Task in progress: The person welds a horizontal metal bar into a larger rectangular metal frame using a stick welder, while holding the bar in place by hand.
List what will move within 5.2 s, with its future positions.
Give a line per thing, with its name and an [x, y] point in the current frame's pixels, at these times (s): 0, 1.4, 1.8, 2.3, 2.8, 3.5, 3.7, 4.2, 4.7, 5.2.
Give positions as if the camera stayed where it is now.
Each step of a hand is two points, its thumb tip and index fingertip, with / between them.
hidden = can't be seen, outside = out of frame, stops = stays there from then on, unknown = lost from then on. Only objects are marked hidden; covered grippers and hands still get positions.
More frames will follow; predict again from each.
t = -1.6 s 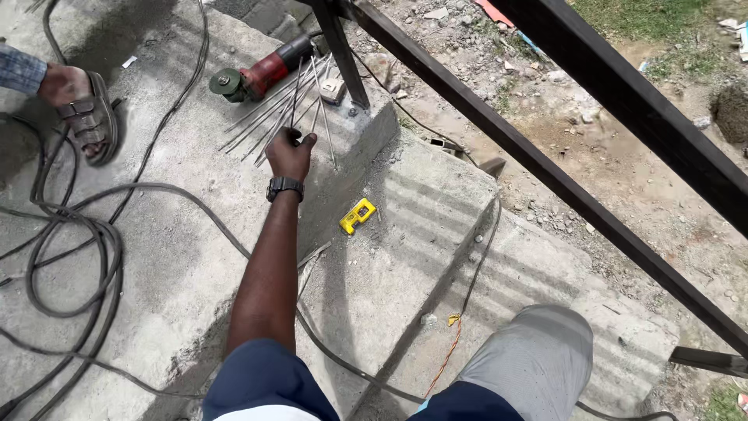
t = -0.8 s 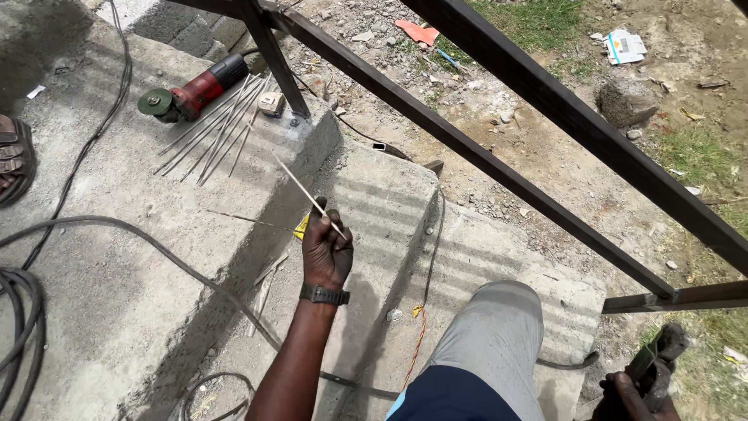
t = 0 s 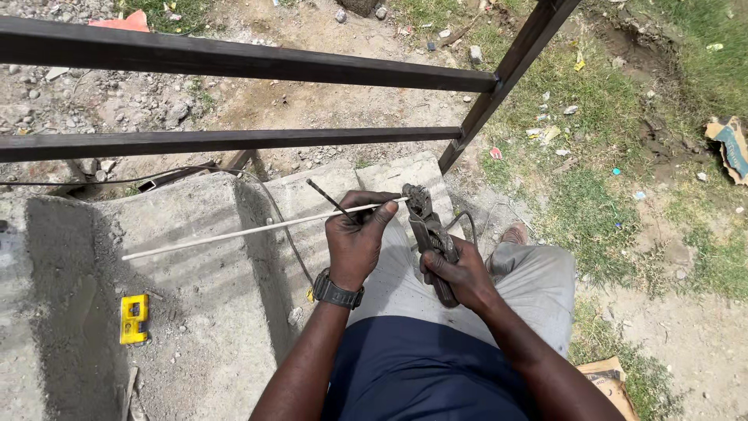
welding electrode holder: [430, 240] [746, 175] [722, 184] [712, 199] [663, 195] [651, 208] [658, 193] [662, 188] [655, 191] [631, 191]
long white welding electrode: [264, 228] outside outside outside outside outside outside outside [731, 1] [701, 5]
thin dark filler rod: [333, 202] outside outside outside outside outside outside outside outside outside
left hand: [393, 206]/[389, 202] outside outside outside outside outside outside outside outside outside
right hand: [424, 256]/[426, 263] [726, 177]/[738, 154] [670, 187]/[723, 162] [643, 207]/[704, 190] [593, 202]/[704, 170] [580, 213]/[685, 179] [586, 201]/[694, 171] [589, 198]/[699, 164] [588, 203]/[691, 170] [569, 202]/[678, 168]

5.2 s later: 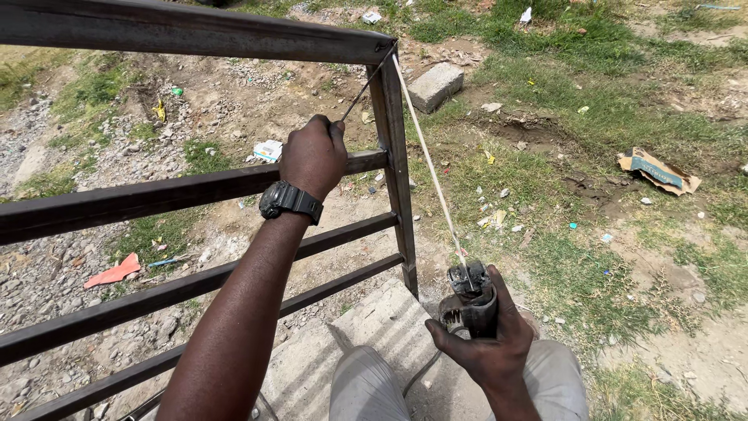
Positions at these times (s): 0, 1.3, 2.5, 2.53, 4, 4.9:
welding electrode holder: [473, 301] [490, 285] [494, 286] [494, 286] [492, 283] [500, 283]
long white welding electrode: [429, 160] [441, 143] [445, 144] [445, 144] [445, 143] [455, 140]
right hand: [433, 327]/[494, 270] [441, 313]/[498, 256] [447, 317]/[493, 264] [447, 317]/[491, 265] [447, 312]/[488, 265] [454, 313]/[496, 268]

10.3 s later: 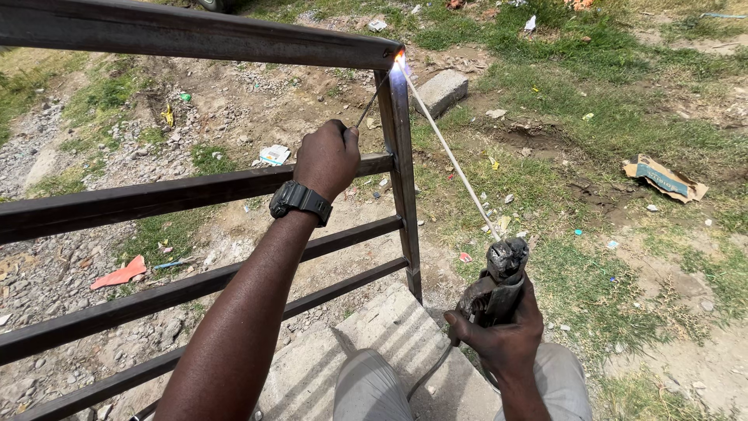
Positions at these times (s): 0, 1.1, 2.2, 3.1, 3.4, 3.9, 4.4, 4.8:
welding electrode holder: [498, 284] [501, 282] [507, 280] [503, 280] [510, 281] [502, 279] [503, 280] [512, 278]
long white welding electrode: [450, 152] [454, 152] [458, 147] [452, 149] [462, 144] [453, 149] [455, 152] [464, 145]

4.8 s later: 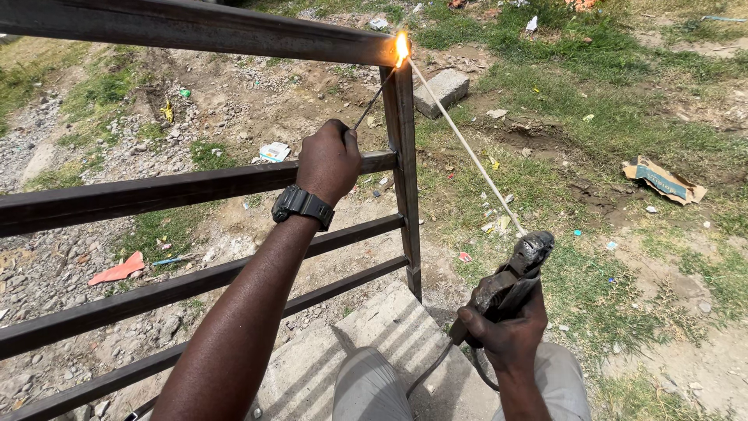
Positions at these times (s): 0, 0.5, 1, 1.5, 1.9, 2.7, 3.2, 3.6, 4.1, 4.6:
thin dark filler rod: [375, 99] [374, 98] [373, 100] [374, 101] [375, 101] [373, 103] [374, 102] [380, 140] [383, 109] [382, 104]
left hand: [350, 132]/[347, 138] [349, 132]/[346, 138] [350, 132]/[347, 140] [351, 133]/[347, 140] [351, 132]/[348, 140] [351, 134]/[350, 142] [353, 133]/[352, 142] [374, 171]/[383, 180] [371, 148]/[376, 158] [364, 138]/[372, 153]

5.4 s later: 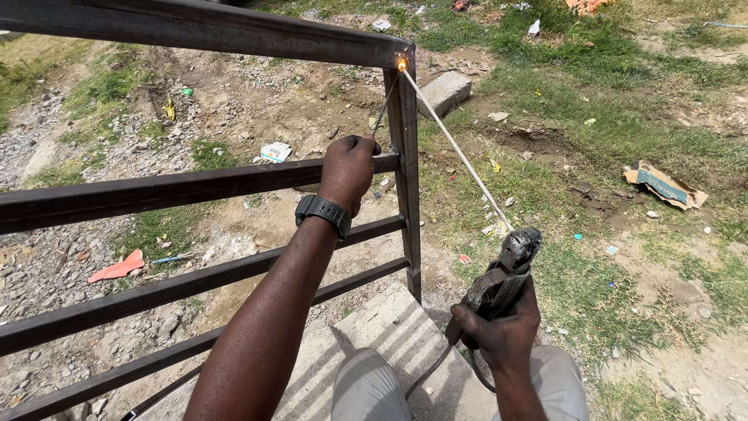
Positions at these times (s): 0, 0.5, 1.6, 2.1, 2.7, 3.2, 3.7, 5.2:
welding electrode holder: [503, 278] [504, 279] [525, 291] [601, 328] [542, 372] [509, 363] [488, 291] [483, 268]
long white welding electrode: [457, 150] [459, 148] [492, 146] [539, 137] [433, 206] [410, 198] [408, 154] [401, 142]
thin dark filler rod: [385, 105] [384, 103] [368, 120] [404, 158] [439, 156] [463, 76] [469, 62] [463, 60]
left hand: [369, 141]/[379, 153] [368, 139]/[378, 151] [365, 161]/[376, 164] [426, 182]/[433, 177] [447, 164]/[451, 155] [468, 83]/[476, 70] [480, 71]/[500, 72] [479, 74]/[493, 71]
right hand: [458, 308]/[497, 270] [459, 309]/[498, 270] [473, 318]/[520, 278] [563, 368]/[599, 287] [574, 415]/[549, 314] [553, 408]/[519, 308] [510, 341]/[490, 243] [503, 323]/[485, 220]

